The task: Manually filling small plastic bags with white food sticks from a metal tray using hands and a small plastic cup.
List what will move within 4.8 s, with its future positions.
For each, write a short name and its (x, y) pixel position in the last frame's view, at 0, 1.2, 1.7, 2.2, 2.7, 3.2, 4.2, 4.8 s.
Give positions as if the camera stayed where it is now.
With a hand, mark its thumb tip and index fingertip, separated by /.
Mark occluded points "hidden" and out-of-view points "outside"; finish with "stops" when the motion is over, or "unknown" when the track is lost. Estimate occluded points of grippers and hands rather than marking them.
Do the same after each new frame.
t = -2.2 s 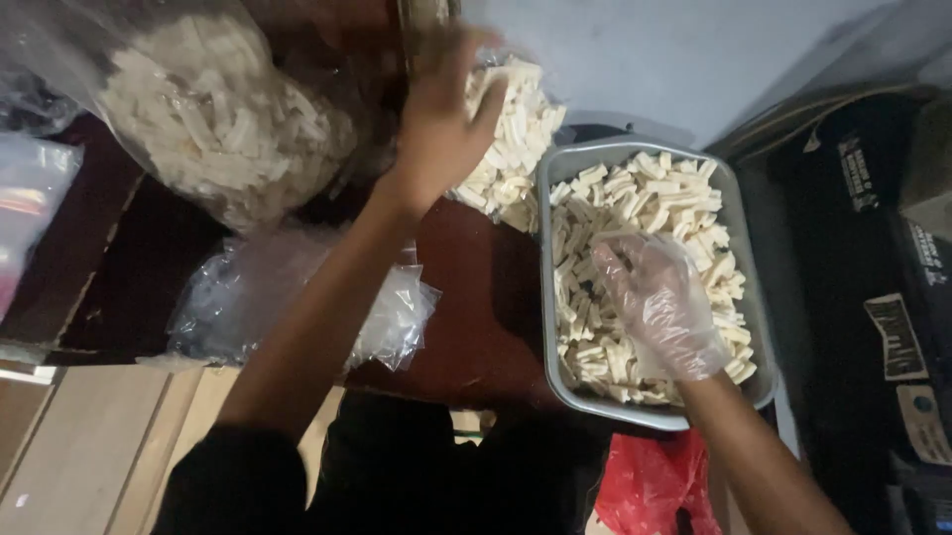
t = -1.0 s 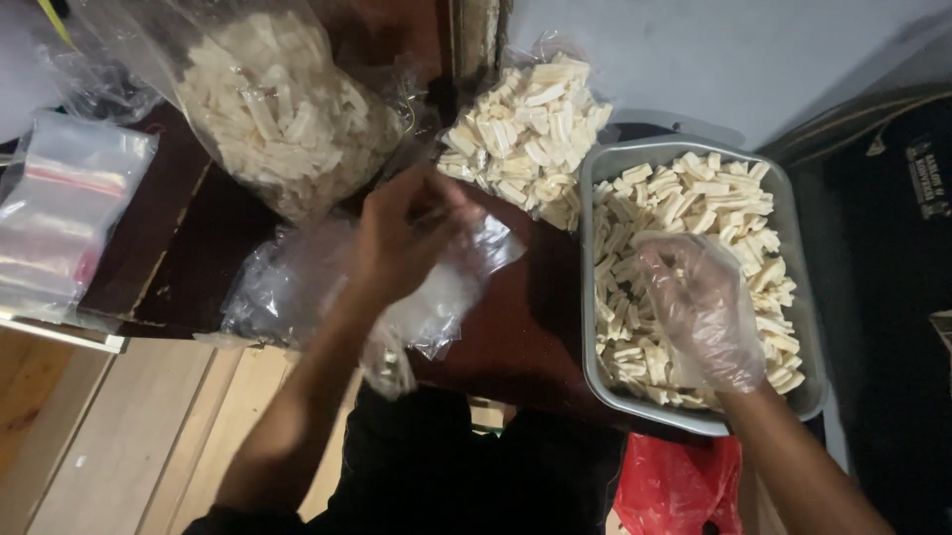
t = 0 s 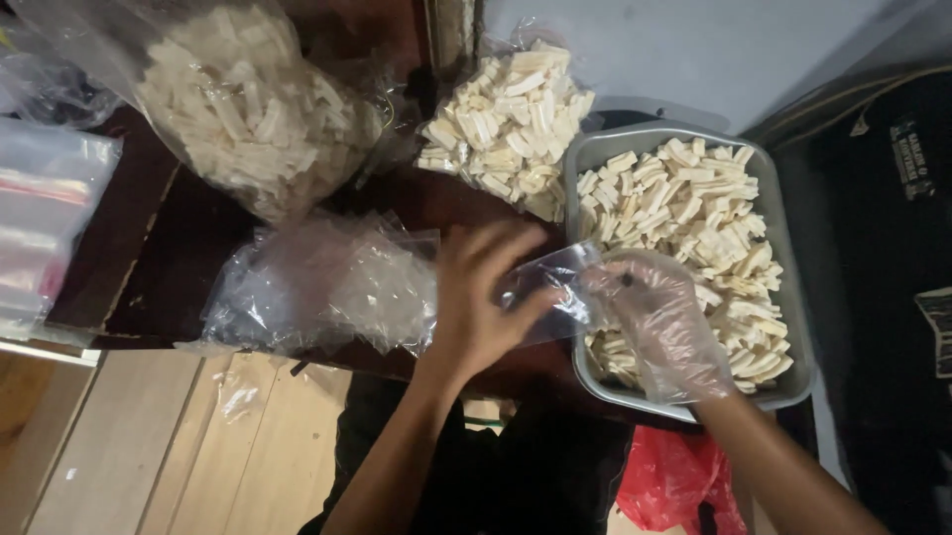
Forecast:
small clear plastic bag: (550, 293) (548, 316) (557, 282) (545, 270) (555, 297) (533, 324) (507, 304) (517, 295)
left hand: (567, 291)/(539, 228) (561, 304)/(547, 289) (504, 264)/(500, 259) (501, 247)/(478, 215) (600, 325)/(582, 246) (575, 350)/(583, 288) (542, 304)/(537, 264) (549, 309)/(538, 271)
right hand: (574, 276)/(583, 268) (598, 292)/(594, 280) (610, 244)/(607, 259) (613, 257)/(606, 273) (609, 279)/(578, 285) (580, 335)/(558, 327) (595, 329)/(591, 317) (602, 329)/(602, 318)

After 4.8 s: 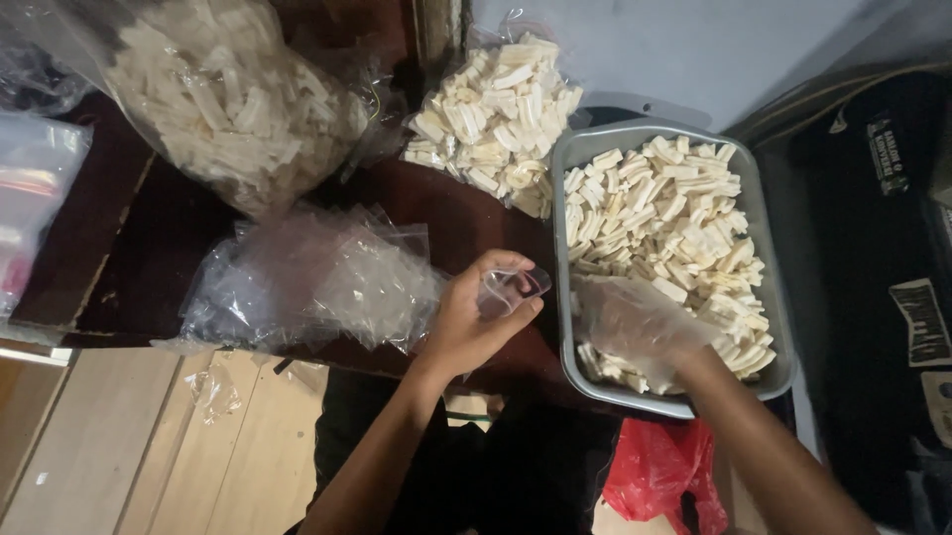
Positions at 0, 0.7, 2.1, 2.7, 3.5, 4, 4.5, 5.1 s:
small clear plastic bag: (509, 291) (531, 294) (587, 288) (600, 290) (612, 309) (607, 311) (611, 311) (614, 313)
handful of white food sticks: hidden (609, 278) (658, 250) (655, 269) (655, 281) (645, 286) (657, 281) (663, 281)
left hand: (541, 305)/(530, 267) (551, 310)/(545, 269) (600, 307)/(597, 253) (618, 309)/(607, 262) (619, 332)/(614, 282) (626, 328)/(605, 288) (626, 330)/(617, 281) (627, 330)/(620, 282)
right hand: (593, 325)/(593, 314) (608, 284)/(591, 266) (634, 236)/(633, 238) (628, 239)/(631, 249) (638, 243)/(632, 265) (636, 255)/(623, 266) (627, 254)/(634, 274) (648, 236)/(639, 278)

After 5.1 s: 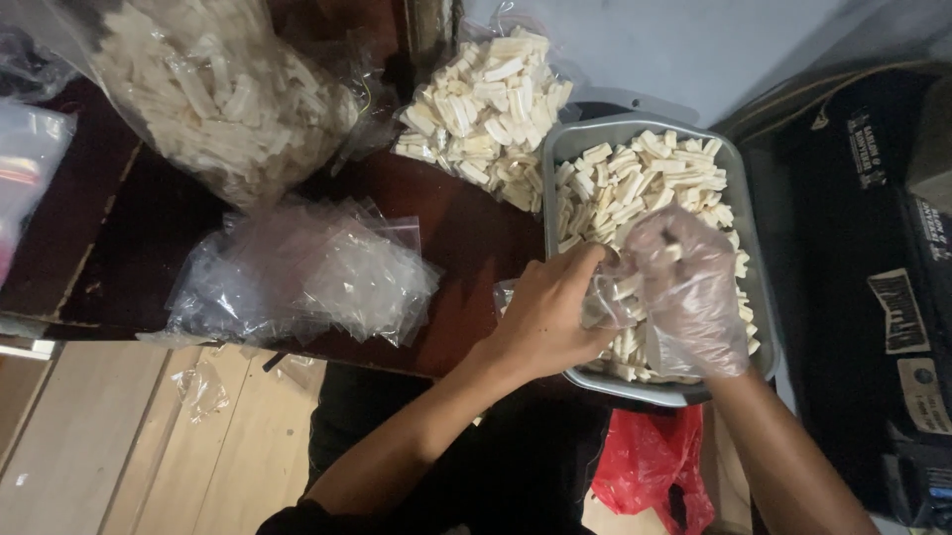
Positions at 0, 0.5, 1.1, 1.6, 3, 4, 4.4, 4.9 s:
small clear plastic bag: (604, 297) (602, 298) (618, 308) (616, 305) (536, 246) (518, 245) (517, 255) (542, 280)
handful of white food sticks: (652, 263) (652, 265) (659, 276) (675, 271) (542, 297) (511, 252) (506, 261) hidden
left hand: (617, 314)/(610, 266) (618, 315)/(608, 267) (627, 323)/(623, 272) (631, 315)/(621, 271) (582, 231)/(555, 185) (565, 265)/(538, 209) (559, 272)/(534, 227) (583, 288)/(559, 239)
right hand: (638, 219)/(628, 261) (637, 220)/(633, 254) (721, 223)/(690, 243) (699, 212)/(667, 262) (590, 238)/(597, 230) (585, 288)/(562, 257) (578, 300)/(574, 298) (576, 295)/(549, 270)

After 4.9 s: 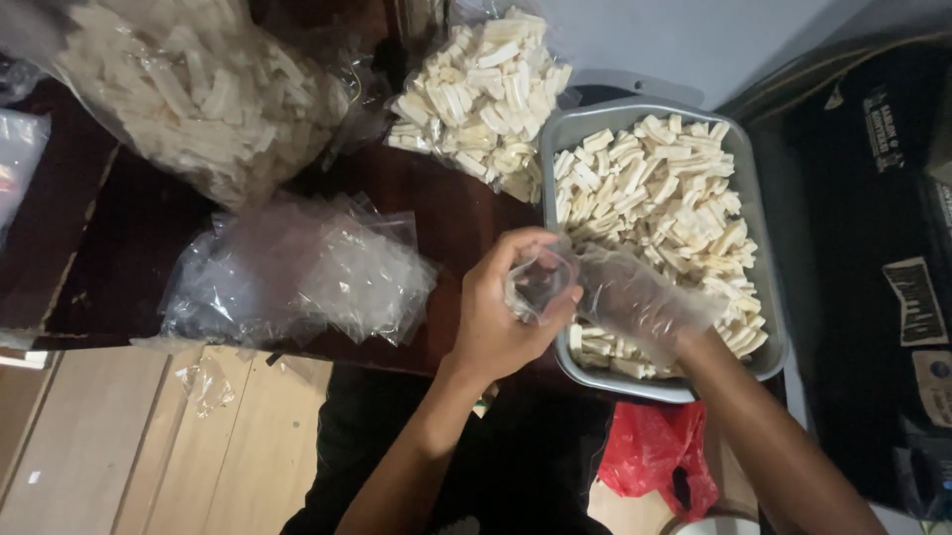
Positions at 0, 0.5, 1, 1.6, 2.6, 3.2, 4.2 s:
small clear plastic bag: (538, 282) (526, 278) (526, 281) (543, 296) (566, 302) (587, 297) (592, 302)
handful of white food sticks: hidden hidden (603, 255) (622, 252) (619, 261) (615, 270) (614, 275)
left hand: (581, 290)/(555, 239) (559, 284)/(538, 241) (559, 286)/(542, 247) (568, 303)/(556, 261) (587, 319)/(571, 263) (607, 308)/(590, 255) (615, 315)/(595, 265)
right hand: (575, 293)/(548, 267) (558, 298)/(565, 293) (576, 265)/(567, 250) (602, 241)/(612, 240) (595, 240)/(594, 264) (594, 233)/(597, 246) (619, 261)/(601, 247)

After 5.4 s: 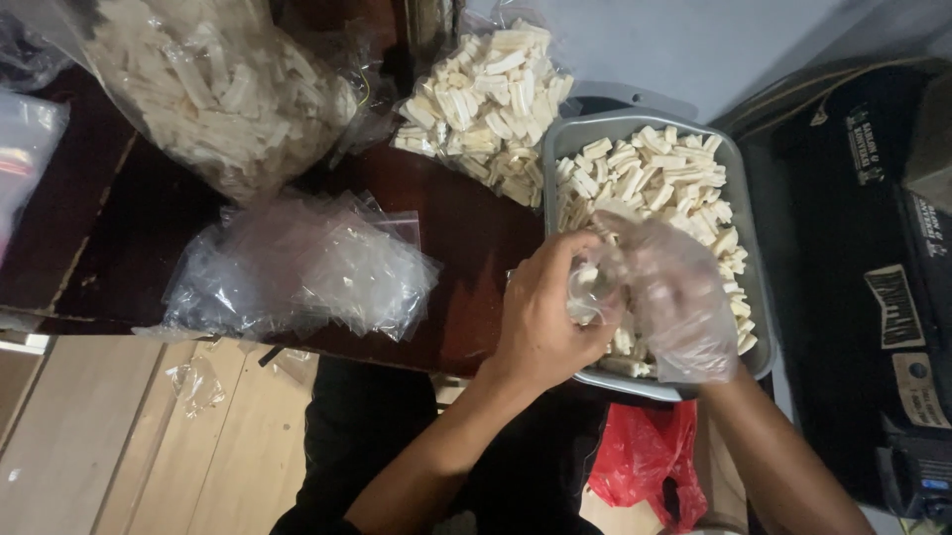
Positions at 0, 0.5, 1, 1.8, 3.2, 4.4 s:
small clear plastic bag: (592, 290) (605, 297) (600, 301) (588, 277) (515, 262) (536, 262)
handful of white food sticks: (592, 275) (604, 283) (609, 284) (581, 265) (517, 268) (532, 280)
left hand: (616, 303)/(602, 240) (626, 309)/(616, 250) (621, 309)/(610, 253) (613, 288)/(595, 229) (569, 283)/(537, 209) (554, 293)/(542, 227)
right hand: (630, 262)/(609, 240) (659, 226)/(627, 224) (657, 224)/(628, 208) (680, 279)/(664, 223) (581, 285)/(600, 278) (575, 267)/(577, 225)

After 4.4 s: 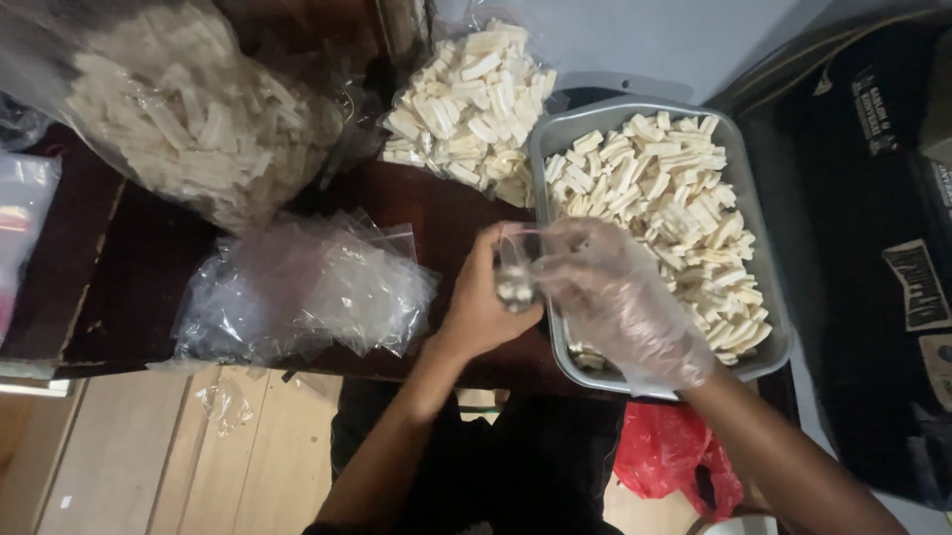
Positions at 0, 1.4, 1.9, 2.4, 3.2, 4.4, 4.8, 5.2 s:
small clear plastic bag: (518, 272) (515, 270) (509, 296) (483, 283) (482, 297) (512, 293) (543, 304) (559, 307)
handful of white food sticks: (515, 290) (509, 278) (507, 322) (485, 295) (482, 304) hidden hidden hidden
handful of white food sticks: hidden hidden hidden hidden hidden (598, 243) (590, 280) (613, 264)
left hand: (542, 299)/(522, 236) (499, 311)/(454, 242) (546, 334)/(500, 249) (524, 289)/(487, 244) (524, 298)/(483, 255) (546, 310)/(516, 256) (556, 326)/(537, 265) (582, 326)/(553, 264)
right hand: (551, 275)/(552, 232) (558, 269)/(541, 267) (533, 322)/(503, 299) (606, 244)/(629, 185) (577, 257)/(596, 238) (594, 263)/(590, 241) (572, 298)/(560, 287) (582, 263)/(583, 250)

